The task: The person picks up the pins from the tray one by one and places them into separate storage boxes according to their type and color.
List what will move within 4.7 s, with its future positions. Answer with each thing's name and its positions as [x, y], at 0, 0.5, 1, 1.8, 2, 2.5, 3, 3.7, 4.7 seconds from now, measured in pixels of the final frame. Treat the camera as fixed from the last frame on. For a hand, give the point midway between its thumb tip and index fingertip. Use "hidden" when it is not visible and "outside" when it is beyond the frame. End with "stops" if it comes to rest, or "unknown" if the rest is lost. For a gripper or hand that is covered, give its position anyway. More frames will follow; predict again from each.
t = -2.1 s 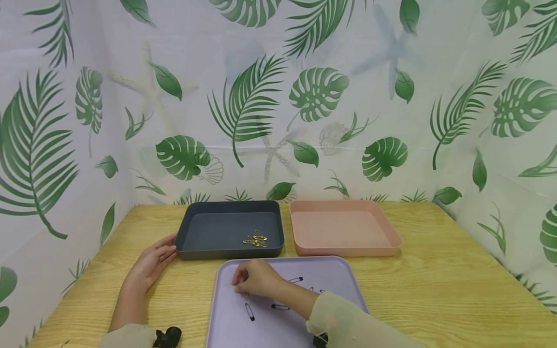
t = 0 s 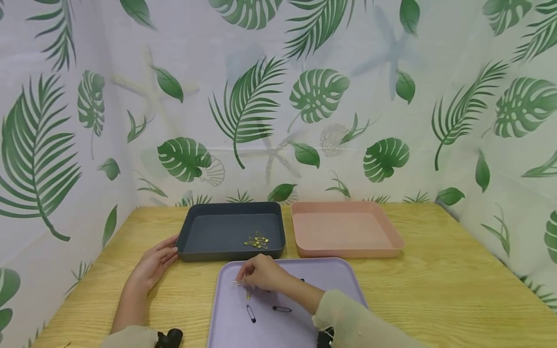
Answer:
gold safety pin: [238, 284] [239, 264] [247, 236] [251, 230] [251, 231] hidden hidden hidden hidden
right hand: [253, 272] [256, 255] [263, 232] [266, 226] [266, 226] [266, 225] [259, 233] [255, 267] [259, 278]

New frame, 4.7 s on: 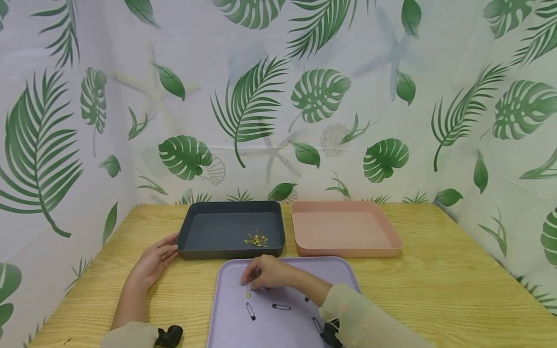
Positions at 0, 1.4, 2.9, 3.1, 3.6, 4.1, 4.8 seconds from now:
gold safety pin: [249, 290] [247, 288] [244, 258] [244, 249] [249, 233] [250, 232] hidden
right hand: [259, 277] [262, 275] [260, 249] [259, 241] [262, 227] stops

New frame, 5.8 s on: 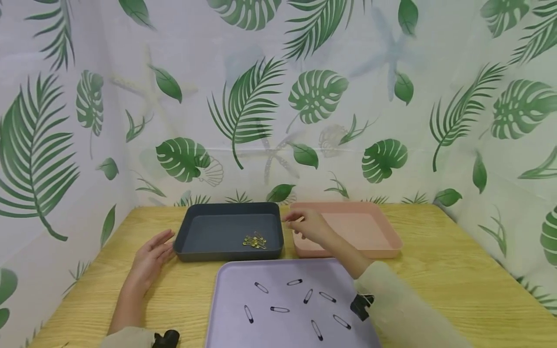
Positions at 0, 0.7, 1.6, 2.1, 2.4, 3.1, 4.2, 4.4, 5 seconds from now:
black safety pin: [249, 314] [249, 314] [249, 314] [249, 314] [249, 314] [246, 312] [248, 302] [248, 299] [254, 283]
left hand: [188, 231] [215, 226] [251, 278] [255, 292] [257, 298] [255, 299] [257, 291] [258, 287] [263, 274]
right hand: [293, 219] [365, 220] [393, 230] stops

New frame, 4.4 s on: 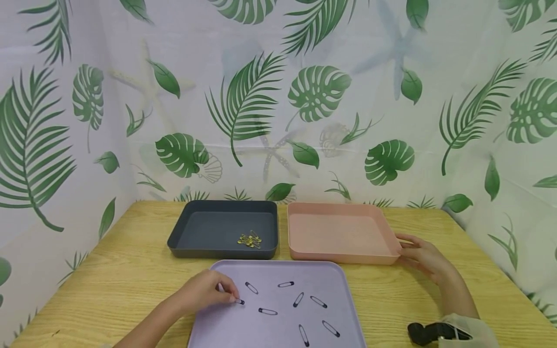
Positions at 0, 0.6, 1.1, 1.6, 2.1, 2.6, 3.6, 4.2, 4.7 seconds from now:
black safety pin: [238, 300] [245, 283] [261, 249] [282, 231] [303, 226] [313, 229] [325, 237] [321, 243] [321, 243]
left hand: [249, 288] [254, 274] [273, 242] [289, 225] [309, 221] [319, 223] [332, 227] [331, 225] [311, 231]

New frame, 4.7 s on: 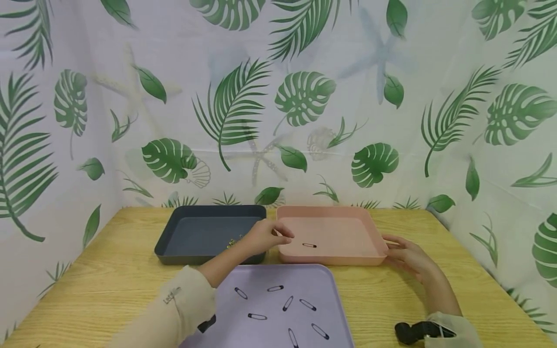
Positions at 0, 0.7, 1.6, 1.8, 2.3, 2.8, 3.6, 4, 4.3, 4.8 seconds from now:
black safety pin: [241, 293] [241, 293] [242, 293] [242, 293] [242, 295] [252, 286] [289, 252] [296, 236] [301, 229] [307, 232]
left hand: [300, 234] [258, 273] [252, 283] [252, 283] [252, 283] [260, 275] [295, 245] [302, 231] [307, 226] [311, 227]

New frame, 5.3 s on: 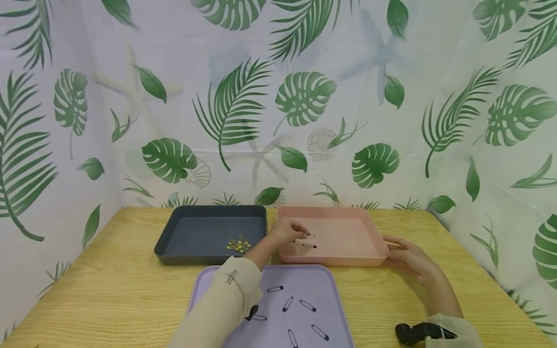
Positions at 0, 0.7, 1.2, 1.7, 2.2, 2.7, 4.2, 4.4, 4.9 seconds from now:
black safety pin: [309, 236] [305, 250] stops
black safety pin: [258, 317] [258, 317] [258, 317] [258, 317] [258, 317] [258, 317] [258, 317] [259, 316] [271, 301]
left hand: [314, 230] [315, 231] [313, 232] [300, 237] [286, 254] [273, 279] [268, 304] [269, 303] [278, 290]

